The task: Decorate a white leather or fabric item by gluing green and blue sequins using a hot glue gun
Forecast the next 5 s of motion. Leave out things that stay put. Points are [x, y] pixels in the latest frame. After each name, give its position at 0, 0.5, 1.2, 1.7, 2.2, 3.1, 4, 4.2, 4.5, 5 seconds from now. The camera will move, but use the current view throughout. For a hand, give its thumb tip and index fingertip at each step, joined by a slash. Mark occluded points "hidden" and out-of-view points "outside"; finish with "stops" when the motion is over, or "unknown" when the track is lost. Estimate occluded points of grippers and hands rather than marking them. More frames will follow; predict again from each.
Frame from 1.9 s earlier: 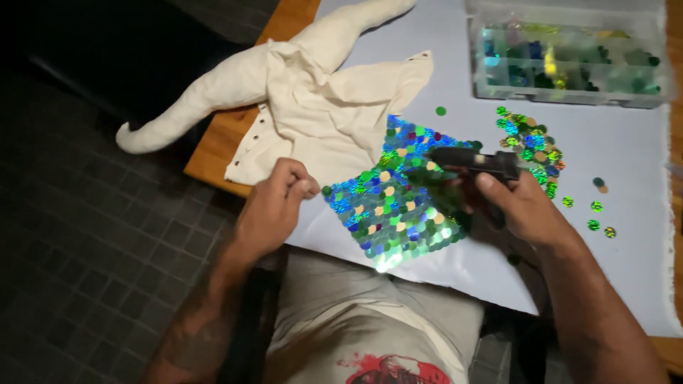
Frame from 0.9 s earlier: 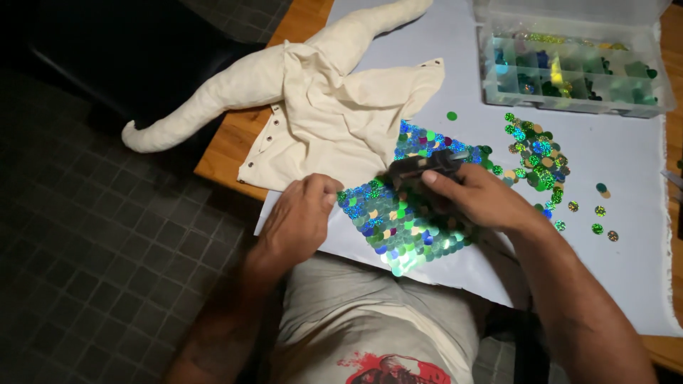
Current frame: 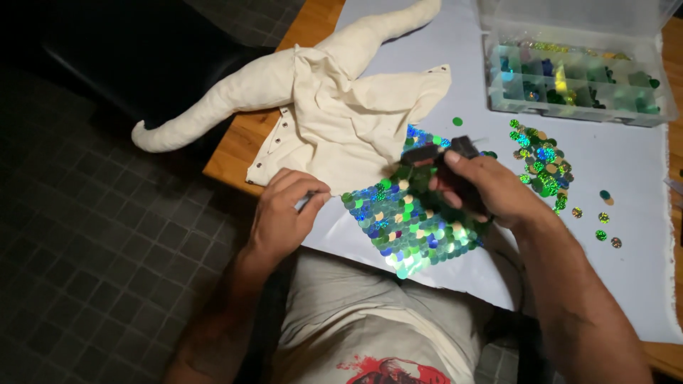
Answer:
black hot glue gun: [441, 160] [390, 178] [379, 174] [375, 176] [372, 175] [414, 174] [638, 149] [659, 149] [667, 146] [655, 144]
teal green sequin: [347, 197] [336, 185] [341, 192] [333, 195] [335, 193] [347, 200] stops
left hand: [329, 193]/[327, 192] [330, 185]/[334, 177] [332, 191]/[334, 188] [325, 195]/[330, 191] [328, 193]/[332, 189] [339, 195]/[334, 178] [319, 207]/[349, 198] [335, 210]/[358, 194] [470, 218]/[477, 210] [507, 210]/[510, 210]
right hand: [444, 150]/[438, 194] [384, 177]/[395, 213] [376, 171]/[387, 206] [373, 176]/[387, 211] [369, 176]/[389, 209] [414, 178]/[417, 215] [670, 161]/[604, 173] outside/[622, 172] [669, 158]/[628, 161] [652, 158]/[613, 153]

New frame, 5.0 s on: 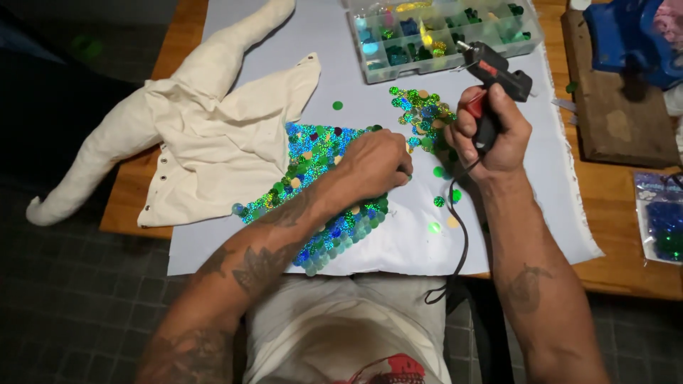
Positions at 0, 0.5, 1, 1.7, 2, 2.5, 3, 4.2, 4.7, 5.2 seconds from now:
black hot glue gun: [494, 75] [486, 79] [396, 120] [258, 178] [254, 182] [258, 176] [321, 136] [504, 71] [391, 115] [289, 172]
left hand: [405, 176]/[408, 175] [410, 245]/[404, 235] [388, 259]/[382, 274] [214, 209]/[213, 206] [223, 204]/[225, 203] [232, 206]/[233, 205] [240, 208]/[232, 193] [396, 158]/[405, 154] [313, 158]/[314, 151] [219, 190]/[220, 181]
right hand: [497, 89]/[464, 94] [488, 90]/[457, 98] [388, 138]/[380, 140] [252, 180]/[282, 208] [249, 185]/[284, 210] [252, 178]/[288, 200] [309, 146]/[329, 180] [502, 84]/[468, 91] [384, 127]/[381, 136] [281, 180]/[310, 203]

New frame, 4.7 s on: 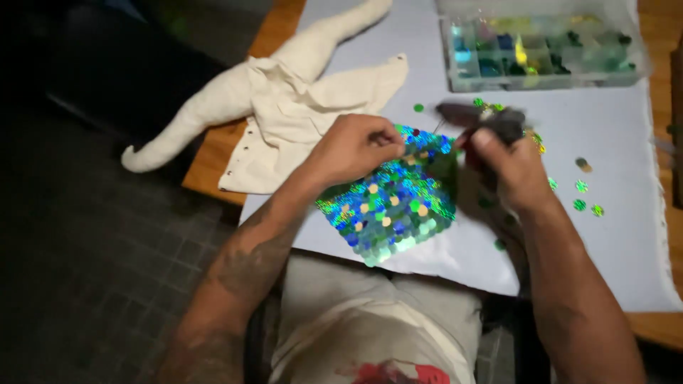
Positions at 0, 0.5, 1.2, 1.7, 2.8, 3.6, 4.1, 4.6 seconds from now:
black hot glue gun: [486, 123] [374, 161] [349, 165] [351, 158] [352, 102] [349, 134] [339, 165] [334, 162]
blue-violet sequin: hidden hidden [290, 160] [287, 151] [327, 151] [310, 160] [312, 177] [312, 179]
left hand: [400, 151]/[400, 145] [302, 166]/[303, 158] [283, 165]/[284, 160] [285, 163]/[282, 161] [269, 152]/[272, 139] [306, 165]/[305, 158] [305, 179]/[306, 174] [305, 178]/[305, 178]
right hand: [478, 133]/[468, 142] [365, 166]/[387, 194] [346, 170]/[366, 195] [349, 168]/[364, 190] [325, 142]/[336, 122] [339, 155]/[350, 168] [334, 162]/[358, 191] [322, 163]/[352, 195]

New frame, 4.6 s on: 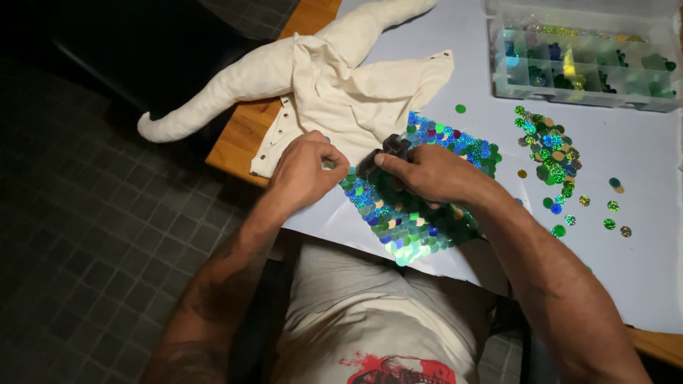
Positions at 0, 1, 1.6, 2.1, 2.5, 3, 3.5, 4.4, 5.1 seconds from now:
black hot glue gun: [384, 156] [401, 155] [473, 130] [499, 125] [496, 124] [445, 142] [400, 160] [392, 154] [447, 133]
glittery green sequin: hidden hidden hidden hidden hidden [316, 150] [334, 155] [331, 141] [365, 163]
left hand: [344, 169]/[342, 169] [351, 171]/[351, 170] [344, 171]/[355, 180] [307, 143]/[322, 130] [327, 164]/[333, 156] [303, 153]/[307, 146] [330, 151]/[330, 145] [331, 148]/[329, 141] [363, 157]/[366, 151]
right hand: [374, 156]/[397, 192] [397, 155]/[413, 192] [486, 130]/[450, 160] [521, 128]/[471, 147] [514, 131]/[468, 148] [446, 145]/[443, 178] [393, 158]/[411, 192] [379, 153]/[408, 184] [430, 153]/[440, 168]

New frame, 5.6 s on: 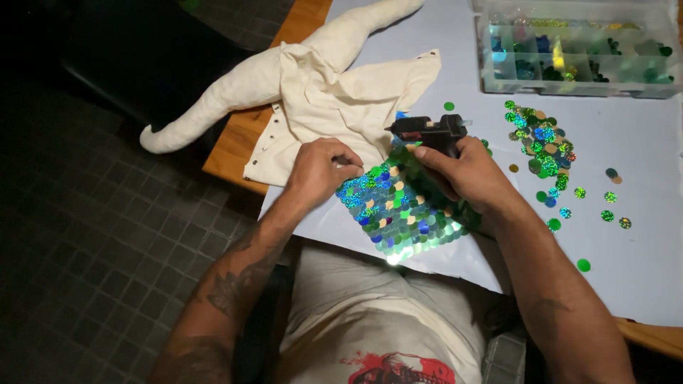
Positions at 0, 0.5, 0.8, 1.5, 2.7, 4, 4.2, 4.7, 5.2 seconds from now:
black hot glue gun: [430, 132] [444, 130] [454, 130] [435, 142] [392, 149] [481, 131] [487, 128] [480, 130] [437, 144]
left hand: [356, 171]/[360, 163] [353, 158]/[354, 151] [345, 160]/[338, 156] [348, 173]/[344, 172] [348, 167]/[352, 167] [342, 182]/[363, 170] [318, 161]/[344, 133] [303, 159]/[308, 149] [295, 155]/[298, 153]
right hand: [417, 151]/[427, 167] [425, 149]/[434, 166] [436, 148]/[444, 164] [416, 157]/[427, 179] [380, 143]/[406, 176] [496, 132]/[458, 160] [505, 127]/[462, 155] [493, 125]/[455, 153] [419, 148]/[425, 185]

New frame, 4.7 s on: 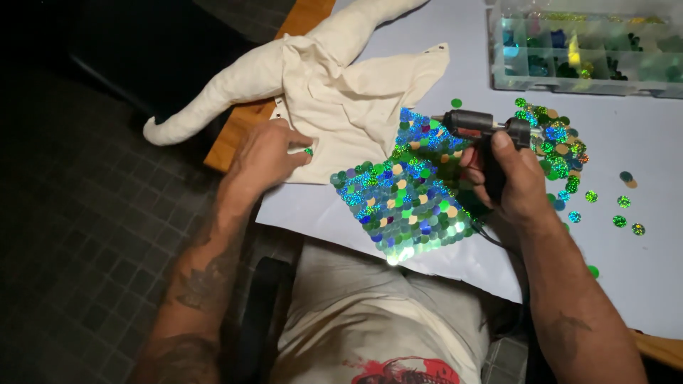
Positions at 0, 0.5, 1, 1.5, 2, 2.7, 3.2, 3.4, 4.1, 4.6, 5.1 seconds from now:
black hot glue gun: [486, 130] [441, 144] [400, 149] [398, 149] [439, 129] [470, 124] [459, 131] [446, 139] [411, 149] [410, 149] [416, 150]
dark green sequin: [308, 150] [304, 148] [304, 145] [347, 161] [374, 166] [372, 164] hidden hidden hidden hidden hidden
gold sequin: hidden hidden [306, 155] [306, 155] [306, 155] [306, 155] [308, 160] [309, 160] [355, 154] hidden hidden
left hand: [305, 156]/[310, 145] [296, 151]/[299, 149] [297, 146]/[298, 144] [343, 158]/[343, 160] [367, 159]/[364, 162] [300, 111]/[309, 110] [306, 160]/[310, 147] [304, 160]/[307, 154] [350, 155]/[354, 153] [328, 158]/[328, 156] [316, 185]/[315, 183]
right hand: [499, 125]/[460, 153] [421, 147]/[428, 185] [391, 149]/[424, 182] [390, 146]/[419, 182] [436, 131]/[439, 175] [480, 124]/[450, 150] [464, 126]/[441, 156] [435, 142]/[439, 172] [404, 148]/[442, 181] [403, 149]/[440, 181] [414, 150]/[437, 184]

